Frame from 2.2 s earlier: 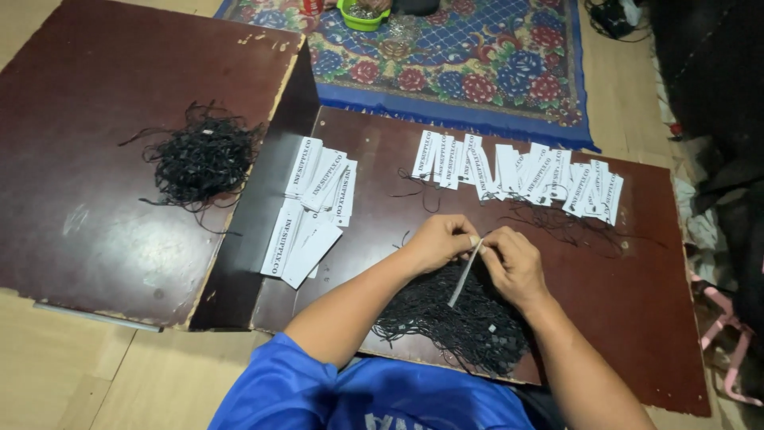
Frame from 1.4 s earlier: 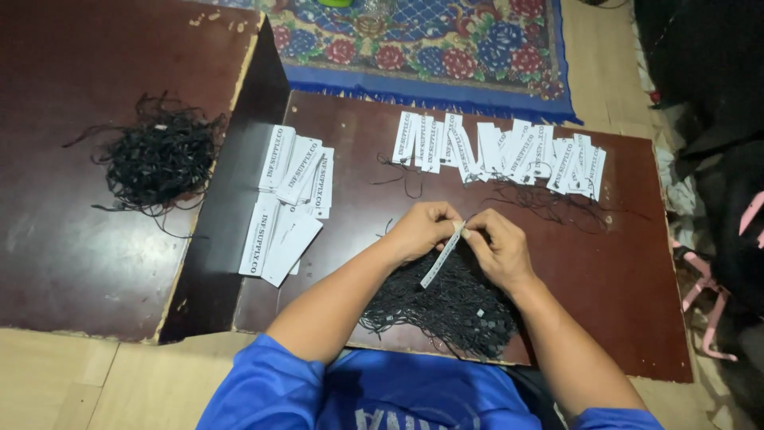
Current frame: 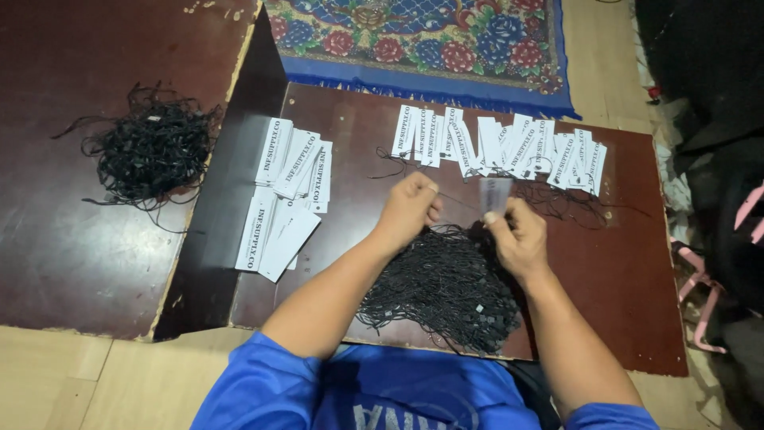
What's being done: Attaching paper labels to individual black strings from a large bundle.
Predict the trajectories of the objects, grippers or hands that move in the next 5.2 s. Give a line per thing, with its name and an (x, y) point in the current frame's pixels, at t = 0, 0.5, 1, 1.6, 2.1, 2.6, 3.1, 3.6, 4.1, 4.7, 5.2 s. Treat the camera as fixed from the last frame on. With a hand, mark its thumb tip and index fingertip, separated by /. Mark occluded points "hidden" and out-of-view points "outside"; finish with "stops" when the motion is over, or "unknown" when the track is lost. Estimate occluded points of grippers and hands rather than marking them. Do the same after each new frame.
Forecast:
white printed paper label: (494, 198) (612, 171) (657, 175) (595, 179) stops
thin black string: (460, 203) (541, 200) (608, 225) (592, 227) stops
thin black string: hidden hidden hidden hidden hidden hidden hidden (472, 228) (483, 226) (484, 215) (470, 214)
left hand: (432, 189)/(437, 195) (417, 184)/(420, 187) (431, 197)/(433, 199) (419, 196)/(419, 194) (440, 211)/(443, 207) (443, 217)/(441, 213) (457, 234)/(451, 225) (471, 248)/(482, 208) (467, 240)/(468, 238) (456, 234)/(458, 232) (438, 210)/(433, 207)
right hand: (491, 214)/(492, 217) (579, 185)/(577, 187) (643, 202)/(657, 190) (516, 223)/(510, 215) (486, 234)/(487, 230) (487, 235)/(493, 231) (491, 229)/(486, 223) (480, 233)/(480, 230) (498, 215)/(494, 216) (522, 216)/(512, 208) (518, 233)/(503, 228)

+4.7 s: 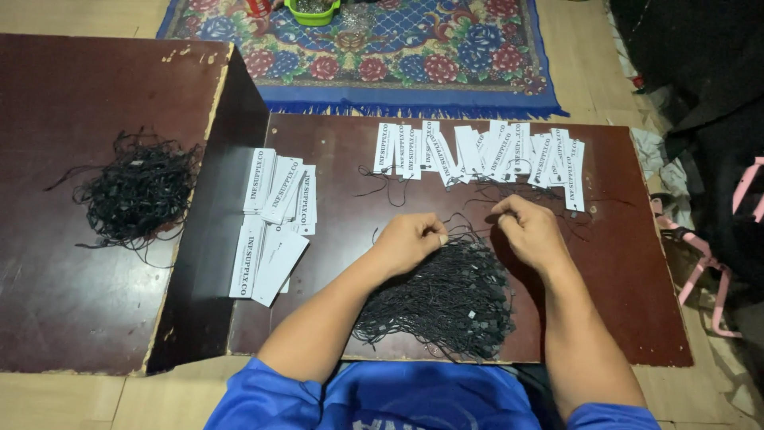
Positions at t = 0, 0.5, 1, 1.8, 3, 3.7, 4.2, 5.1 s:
thin black string: (468, 221) (455, 222) (454, 226) (456, 220) (453, 229) (453, 224) (444, 231) (441, 235)
left hand: (443, 242)/(444, 240) (423, 221)/(419, 218) (447, 235)/(446, 232) (438, 224)/(443, 219) (447, 234)/(461, 207) (303, 173)/(278, 157) (298, 179)/(276, 173) (281, 177)/(276, 177)
right hand: (506, 218)/(495, 212) (503, 236)/(489, 232) (457, 241)/(452, 239) (477, 230)/(477, 234) (451, 236)/(451, 236) (458, 227)/(456, 228) (448, 236)/(449, 237) (443, 239)/(444, 242)

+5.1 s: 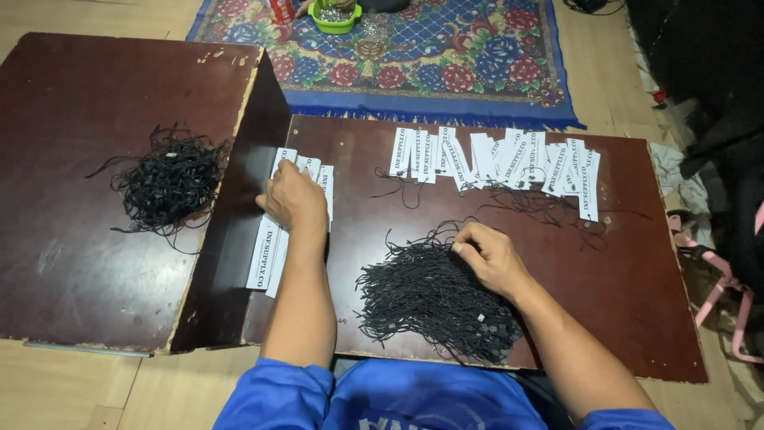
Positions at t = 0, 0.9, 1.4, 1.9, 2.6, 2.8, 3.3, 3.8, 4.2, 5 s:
white printed paper label: hidden (322, 168) (419, 212) (443, 244) (458, 211) (443, 209) (449, 240) (452, 247) (452, 251) (447, 260)
thin black string: (455, 239) (456, 238) (460, 235) (463, 235) (478, 231) (470, 228) (470, 225) stops
left hand: (302, 176)/(297, 176) (317, 165)/(316, 169) (416, 213)/(421, 186) (451, 242)/(451, 237) (449, 207)/(449, 186) (431, 193)/(435, 178) (453, 220)/(464, 210) (459, 230)/(469, 220) (463, 233)/(473, 224) (459, 231)/(463, 230)
right hand: (456, 243)/(458, 246) (458, 241)/(459, 243) (463, 239)/(463, 243) (466, 236)/(465, 239) (482, 223)/(481, 224) (473, 230)/(471, 230) (472, 232)/(470, 235) (473, 230)/(471, 235) (477, 227)/(476, 231) (467, 236)/(467, 238)

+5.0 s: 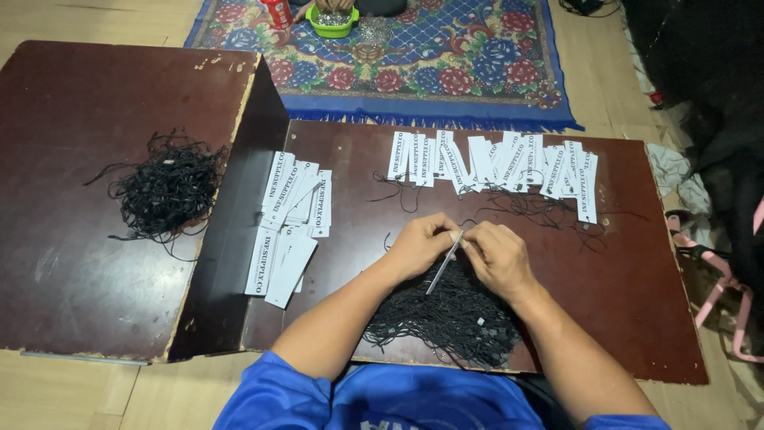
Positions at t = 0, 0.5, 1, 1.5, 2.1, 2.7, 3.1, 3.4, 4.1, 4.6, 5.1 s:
white printed paper label: (444, 264) (444, 263) (441, 266) (441, 262) (451, 215) (474, 196) (476, 194) (488, 189) (615, 164) (600, 194) (600, 194)
thin black string: (466, 225) (466, 224) (464, 225) (460, 228) (448, 233) (461, 230) (458, 221) (457, 220) (588, 222) (587, 236) hidden
left hand: (456, 235)/(459, 234) (456, 235)/(458, 238) (455, 235)/(455, 243) (445, 229)/(449, 236) (422, 198)/(422, 203) (443, 225)/(439, 226) (433, 211)/(430, 216) (430, 208)/(426, 214) (447, 241)/(448, 240) (440, 230)/(442, 231) (427, 221)/(427, 221)
right hand: (464, 240)/(464, 241) (464, 240)/(465, 242) (459, 243)/(460, 238) (466, 242)/(467, 238) (472, 236)/(475, 235) (486, 223)/(489, 222) (488, 220)/(490, 219) (500, 215)/(501, 215) (618, 200)/(628, 196) (627, 212)/(636, 208) (537, 213)/(532, 207)

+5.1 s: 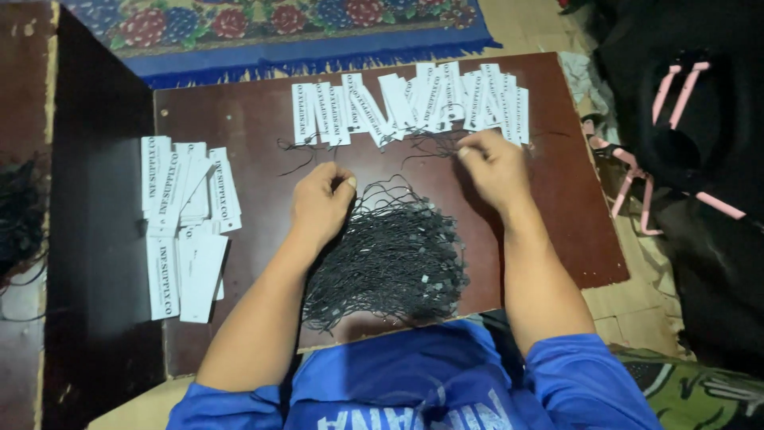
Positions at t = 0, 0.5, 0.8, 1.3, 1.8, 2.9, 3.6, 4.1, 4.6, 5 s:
thin black string: hidden hidden hidden hidden hidden hidden hidden (398, 173) (399, 187) (405, 197)
left hand: (350, 182)/(350, 183) (330, 176)/(332, 173) (318, 174)/(315, 171) (334, 180)/(339, 175) (361, 202)/(364, 195) (385, 209)/(371, 199) (385, 200)/(382, 165) (379, 192)/(374, 192) (359, 182)/(360, 183) (390, 207)/(379, 162)
right hand: (464, 150)/(458, 143) (401, 203)/(400, 195) (394, 215)/(392, 208) (414, 180)/(410, 172) (424, 189)/(422, 181) (423, 196)/(437, 187) (423, 180)/(420, 176) (423, 165)/(414, 164) (434, 175)/(425, 168) (419, 188)/(413, 179)

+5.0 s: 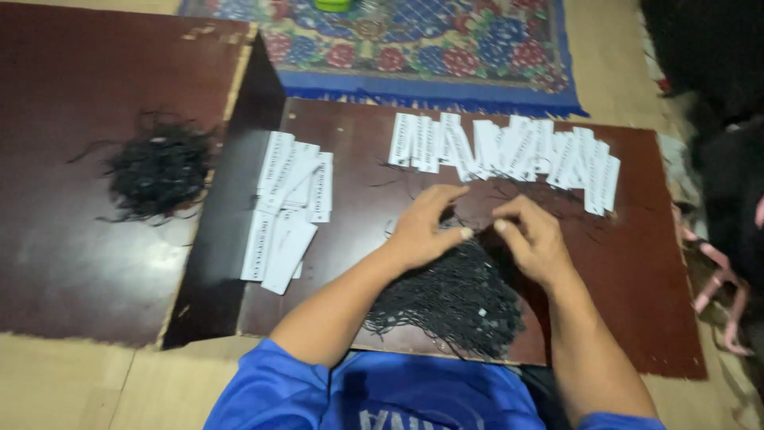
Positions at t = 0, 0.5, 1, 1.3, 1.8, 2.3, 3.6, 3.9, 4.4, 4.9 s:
thin black string: (483, 228) (496, 216) (482, 204) (469, 215) (471, 237) (465, 229) stops
left hand: (468, 233)/(468, 191) (463, 221)/(463, 227) (435, 190)/(432, 198) (431, 191)/(431, 194) (463, 235)/(469, 229) (462, 227)/(468, 218) (311, 168)/(285, 155) (308, 168)/(290, 162) (309, 171)/(293, 168) (304, 166)/(288, 159)
right hand: (498, 223)/(494, 214) (538, 203)/(534, 194) (542, 218)/(533, 213) (520, 235)/(506, 229) (462, 247)/(462, 206) (460, 234)/(459, 227) (463, 227)/(463, 233) stops

